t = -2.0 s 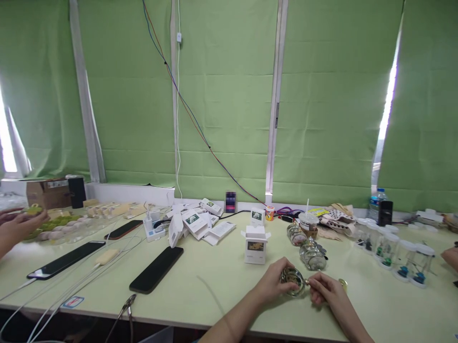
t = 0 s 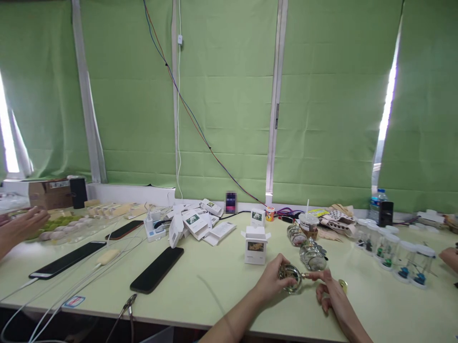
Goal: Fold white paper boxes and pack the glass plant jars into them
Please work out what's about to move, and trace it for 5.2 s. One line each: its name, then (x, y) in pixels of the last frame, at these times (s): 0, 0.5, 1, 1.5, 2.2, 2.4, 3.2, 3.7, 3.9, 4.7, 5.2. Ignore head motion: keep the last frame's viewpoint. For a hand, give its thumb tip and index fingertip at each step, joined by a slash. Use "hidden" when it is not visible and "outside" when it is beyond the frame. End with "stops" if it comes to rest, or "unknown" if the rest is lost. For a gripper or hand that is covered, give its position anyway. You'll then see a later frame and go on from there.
right hand: (324, 269)/(309, 276) (325, 268)/(310, 275) (324, 268)/(308, 275) (325, 269)/(309, 275) (324, 268)/(308, 274) (325, 269)/(309, 276) (323, 268)/(308, 274) (324, 268)/(308, 276) (322, 269)/(308, 271) (306, 278)/(309, 291) (307, 277)/(307, 282)

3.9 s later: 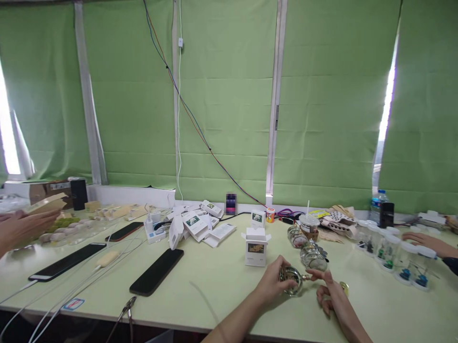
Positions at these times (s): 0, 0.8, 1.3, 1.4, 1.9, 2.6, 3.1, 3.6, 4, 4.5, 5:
right hand: (323, 271)/(308, 273) (307, 279)/(310, 293) (307, 279)/(308, 284) (307, 279)/(308, 285) (307, 279)/(313, 294) (308, 279)/(312, 294) (312, 276)/(312, 290) (313, 275)/(309, 283) (313, 275)/(307, 280) (313, 274)/(309, 285) (312, 274)/(311, 290)

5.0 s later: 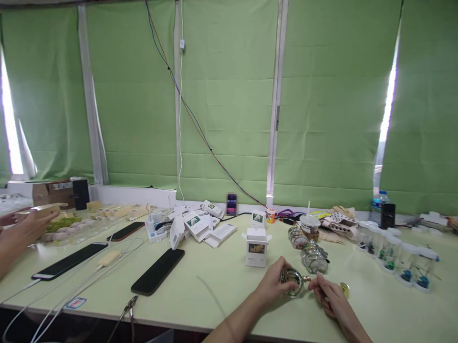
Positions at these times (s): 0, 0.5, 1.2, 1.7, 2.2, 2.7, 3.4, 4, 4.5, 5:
right hand: (313, 275)/(311, 290) (317, 273)/(309, 283) (319, 272)/(309, 274) (313, 283)/(305, 283) (313, 279)/(309, 276) (313, 279)/(309, 276) (309, 283)/(303, 275) (312, 281)/(309, 278) (312, 280)/(308, 278) (310, 282)/(306, 282)

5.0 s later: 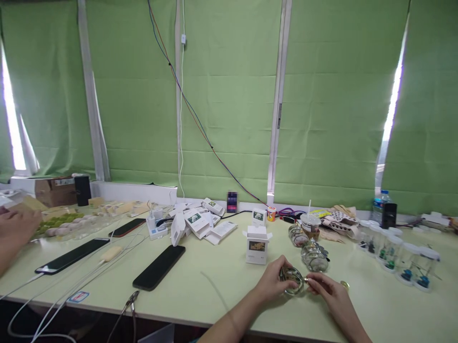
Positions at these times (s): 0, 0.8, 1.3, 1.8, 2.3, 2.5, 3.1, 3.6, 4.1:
gold jar cap: (345, 286) (345, 286) (345, 286) (345, 286) (345, 286) (345, 286) (333, 278) (309, 276) (294, 270)
right hand: (310, 280)/(306, 280) (312, 275)/(311, 292) (308, 280)/(305, 283) (307, 278)/(308, 294) (310, 278)/(305, 275) (310, 277)/(306, 279) (328, 276)/(324, 274) (310, 278)/(306, 267) (297, 275)/(291, 259)

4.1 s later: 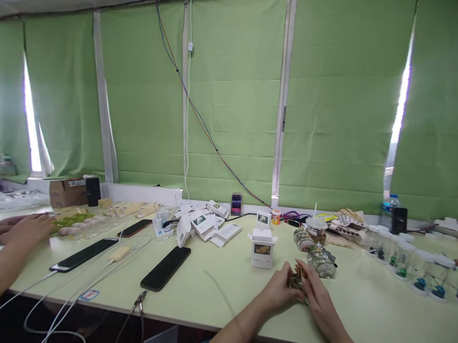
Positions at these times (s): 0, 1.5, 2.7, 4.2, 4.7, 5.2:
round glass jar with gold neck: (297, 283) (285, 248) (268, 247) hidden hidden hidden
gold jar cap: (301, 273) (298, 245) (274, 247) (275, 254) hidden hidden
white paper box with picture: (262, 251) (277, 261) (270, 259) stops
left hand: (307, 301)/(294, 281) (264, 267)/(269, 252) (261, 263)/(266, 247) (265, 266)/(259, 246) (265, 261)/(262, 246) (266, 260)/(269, 247)
right hand: (304, 280)/(297, 262) (296, 257)/(298, 241) (277, 254)/(272, 246) (286, 254)/(279, 254) (283, 262)/(272, 252) (283, 255)/(277, 243)

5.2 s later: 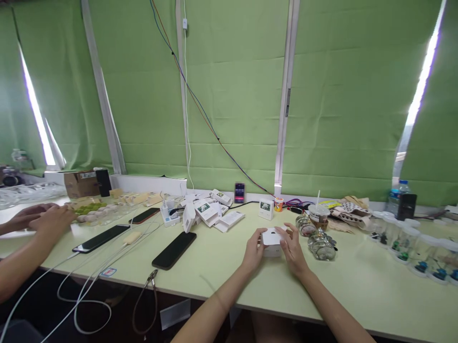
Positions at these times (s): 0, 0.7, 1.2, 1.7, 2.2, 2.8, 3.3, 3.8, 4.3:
left hand: (266, 244)/(269, 232) (271, 250)/(272, 237) (267, 246)/(272, 238) (268, 250)/(273, 241) (269, 253)/(274, 237) (272, 253)/(278, 250) (274, 255)/(280, 253) (271, 253)/(279, 246) (271, 253)/(278, 244)
right hand: (282, 239)/(277, 228) (286, 237)/(278, 233) (284, 236)/(279, 232) (288, 233)/(284, 230) (286, 233)/(280, 236) (285, 234)/(285, 232) (282, 235)/(278, 234) stops

